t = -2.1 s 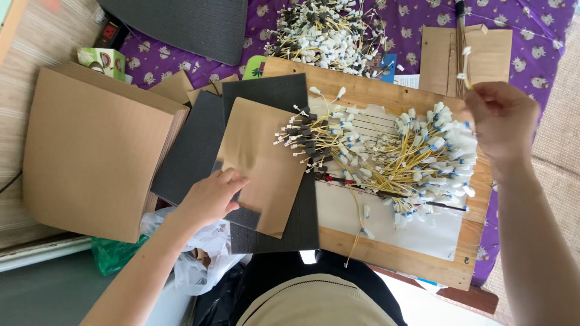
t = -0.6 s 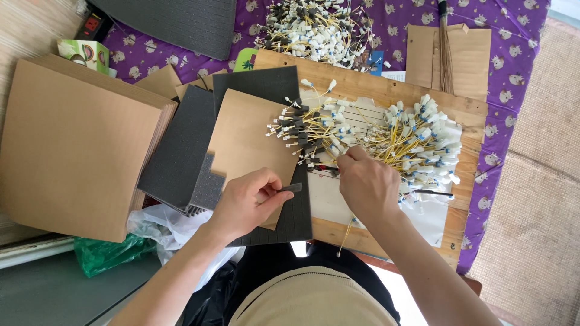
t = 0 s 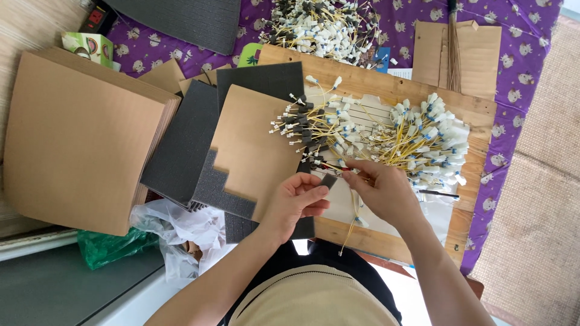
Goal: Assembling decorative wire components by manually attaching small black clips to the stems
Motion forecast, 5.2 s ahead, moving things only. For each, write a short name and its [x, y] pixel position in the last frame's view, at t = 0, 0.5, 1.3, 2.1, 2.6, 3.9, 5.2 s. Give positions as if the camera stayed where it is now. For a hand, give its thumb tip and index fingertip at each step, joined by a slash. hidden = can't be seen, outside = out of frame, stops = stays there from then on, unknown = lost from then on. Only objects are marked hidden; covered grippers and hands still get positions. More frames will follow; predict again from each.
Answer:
small black foam piece: [328, 181] [334, 172] [335, 172] [343, 163] [344, 183] [334, 183] [298, 116]
yellow wire with white connectors: [343, 169] [348, 172] [357, 171] [360, 177] [359, 177] [355, 180] [314, 118]
left hand: [328, 189]/[321, 185] [336, 175]/[327, 177] [342, 177]/[334, 199] [335, 165]/[342, 163] [336, 186]/[346, 169] [335, 177]/[339, 156] [296, 125]/[298, 110]
right hand: [348, 177]/[346, 166] [349, 174]/[343, 168] [364, 178]/[369, 151] [357, 182]/[374, 140] [357, 181]/[372, 148] [352, 186]/[374, 154] [332, 164]/[325, 156]

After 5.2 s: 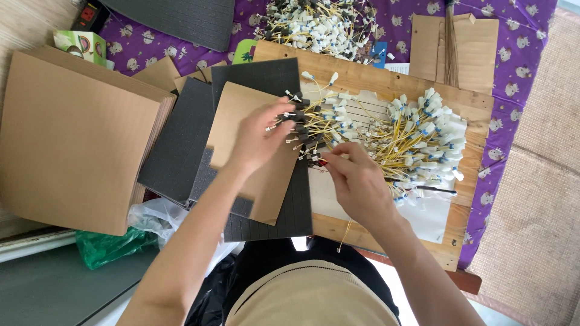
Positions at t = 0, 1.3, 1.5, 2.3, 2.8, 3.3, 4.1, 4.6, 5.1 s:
small black foam piece: hidden [213, 163] [209, 166] [210, 172] [209, 160] [331, 177] [329, 170] [331, 155] [331, 175]
yellow wire with white connectors: [326, 161] [327, 164] [328, 164] [327, 165] [329, 166] [335, 166] [338, 166] stops
left hand: [292, 125]/[294, 109] [217, 176]/[220, 153] [209, 179]/[213, 156] [210, 184]/[212, 164] [214, 165]/[204, 162] [329, 184]/[324, 178] [333, 166]/[324, 175] [309, 147]/[336, 168] [335, 183]/[336, 160]
right hand: [329, 164]/[321, 156] [335, 172]/[330, 166] [336, 172]/[330, 165] [336, 172]/[329, 165] [333, 171]/[327, 156] [341, 170]/[333, 152] [342, 172]/[333, 155] [342, 167]/[341, 166] [347, 172]/[344, 174]

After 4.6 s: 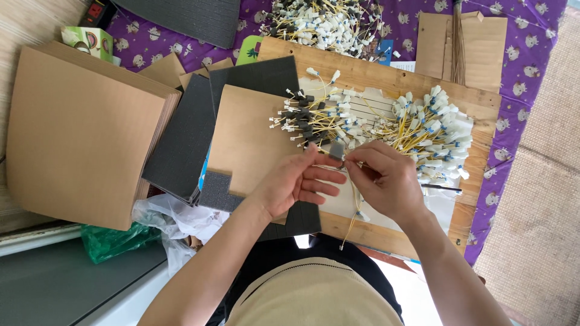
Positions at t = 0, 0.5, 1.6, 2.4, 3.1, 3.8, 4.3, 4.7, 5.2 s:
small black foam piece: [336, 150] [336, 170] [301, 103] hidden hidden hidden hidden hidden hidden
small black foam piece: hidden hidden hidden hidden [326, 173] [335, 165] [338, 181] [337, 173] [340, 186]
yellow wire with white connectors: [344, 162] [345, 165] [317, 107] hidden hidden hidden hidden hidden hidden
yellow wire with white connectors: hidden hidden hidden [373, 178] [339, 162] [344, 163] [348, 175] [347, 174] [349, 186]
left hand: [314, 143]/[341, 164] [340, 179]/[340, 156] [300, 108]/[297, 97] [253, 237]/[244, 231] [323, 180]/[320, 172] [334, 162]/[327, 169] [331, 167]/[342, 169] [327, 160]/[335, 159] [349, 199]/[348, 169]
right hand: [347, 162]/[346, 162] [352, 167]/[349, 169] [367, 189]/[367, 183] [371, 184]/[375, 183] [343, 166]/[343, 160] [347, 167]/[345, 162] [352, 176]/[350, 182] [355, 178]/[349, 181] [357, 188]/[353, 193]

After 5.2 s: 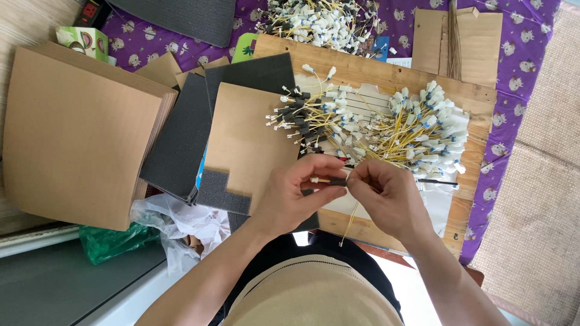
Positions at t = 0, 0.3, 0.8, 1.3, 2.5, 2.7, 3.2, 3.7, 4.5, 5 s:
small black foam piece: [336, 182] [299, 118] hidden hidden hidden hidden hidden hidden hidden hidden
small black foam piece: hidden hidden hidden [216, 183] [331, 163] [332, 162] [333, 179] [330, 164] [321, 170] [292, 108]
yellow wire with white connectors: [345, 182] [315, 120] hidden hidden hidden hidden hidden hidden hidden hidden
yellow wire with white connectors: [350, 224] [350, 224] [360, 212] [336, 159] [341, 162] [340, 159] [344, 171] [340, 166] [338, 172] [308, 107]
left hand: [345, 195]/[344, 166] [299, 117]/[298, 112] [221, 193]/[226, 169] [222, 195]/[208, 189] [332, 160]/[324, 164] [328, 168]/[323, 178] [332, 166]/[341, 163] [310, 146]/[323, 141] [334, 174]/[326, 143] [295, 112]/[286, 93]
right hand: [353, 184]/[350, 189] [356, 202]/[347, 197] [345, 217]/[347, 216] [345, 162]/[347, 162] [343, 167]/[341, 158] [343, 165]/[342, 161] [349, 174]/[346, 174] [347, 168]/[343, 175] [354, 176]/[344, 167] [399, 135]/[383, 131]

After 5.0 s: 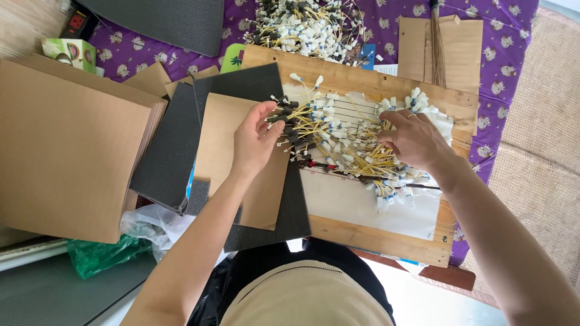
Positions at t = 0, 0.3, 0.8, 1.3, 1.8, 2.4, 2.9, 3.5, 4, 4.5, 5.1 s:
small black foam piece: hidden hidden hidden hidden [199, 185] [197, 195] [271, 183] [319, 172] [320, 168] [318, 166] [320, 178]
yellow wire with white connectors: hidden hidden [345, 153] [321, 167] [322, 169] [324, 169] [323, 166] [325, 166] [327, 165] [327, 165] [329, 172]
left hand: [285, 123]/[275, 103] [277, 125]/[269, 109] [257, 124]/[254, 114] [227, 178]/[230, 166] [203, 206]/[211, 183] [204, 204]/[187, 196] [267, 192]/[261, 185] [318, 179]/[310, 183] [325, 165]/[313, 178] [307, 164]/[326, 177] [324, 186]/[322, 157]
right hand: [388, 142]/[372, 139] [380, 144]/[372, 141] [358, 159]/[349, 151] [331, 172]/[328, 167] [332, 175]/[323, 165] [332, 175]/[331, 172] [333, 172]/[331, 165] [333, 172]/[331, 165] [333, 168]/[333, 164] [331, 164]/[334, 167] [335, 173]/[335, 177]

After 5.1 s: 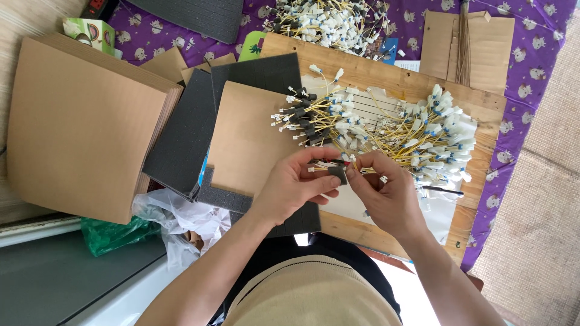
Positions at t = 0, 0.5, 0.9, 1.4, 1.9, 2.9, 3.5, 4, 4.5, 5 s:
small black foam piece: [336, 175] [335, 167] [332, 170] [335, 178] [307, 123] hidden hidden hidden hidden hidden
small black foam piece: hidden hidden hidden hidden hidden [206, 188] [265, 168] [334, 168] [334, 163] [336, 159]
yellow wire with white connectors: [345, 169] [345, 168] [345, 169] [343, 178] [323, 125] hidden hidden hidden hidden hidden
yellow wire with white connectors: hidden [368, 184] [368, 180] [384, 187] [378, 191] [333, 161] [335, 162] [341, 162] [344, 163] [346, 172]
left hand: [340, 183]/[340, 153] [306, 142]/[328, 140] [329, 161]/[329, 138] [340, 183]/[339, 159] [306, 121]/[302, 113] [210, 192]/[197, 189] [264, 178]/[252, 166] [332, 174]/[327, 170] [339, 161]/[328, 168] [308, 142]/[340, 159]
right hand: [352, 170]/[352, 174] [349, 173]/[353, 176] [348, 172]/[352, 177] [347, 177]/[345, 182] [362, 170]/[356, 156] [340, 168]/[333, 162] [343, 166]/[337, 149] [344, 167]/[338, 151] [347, 169]/[341, 153] [349, 172]/[351, 174]

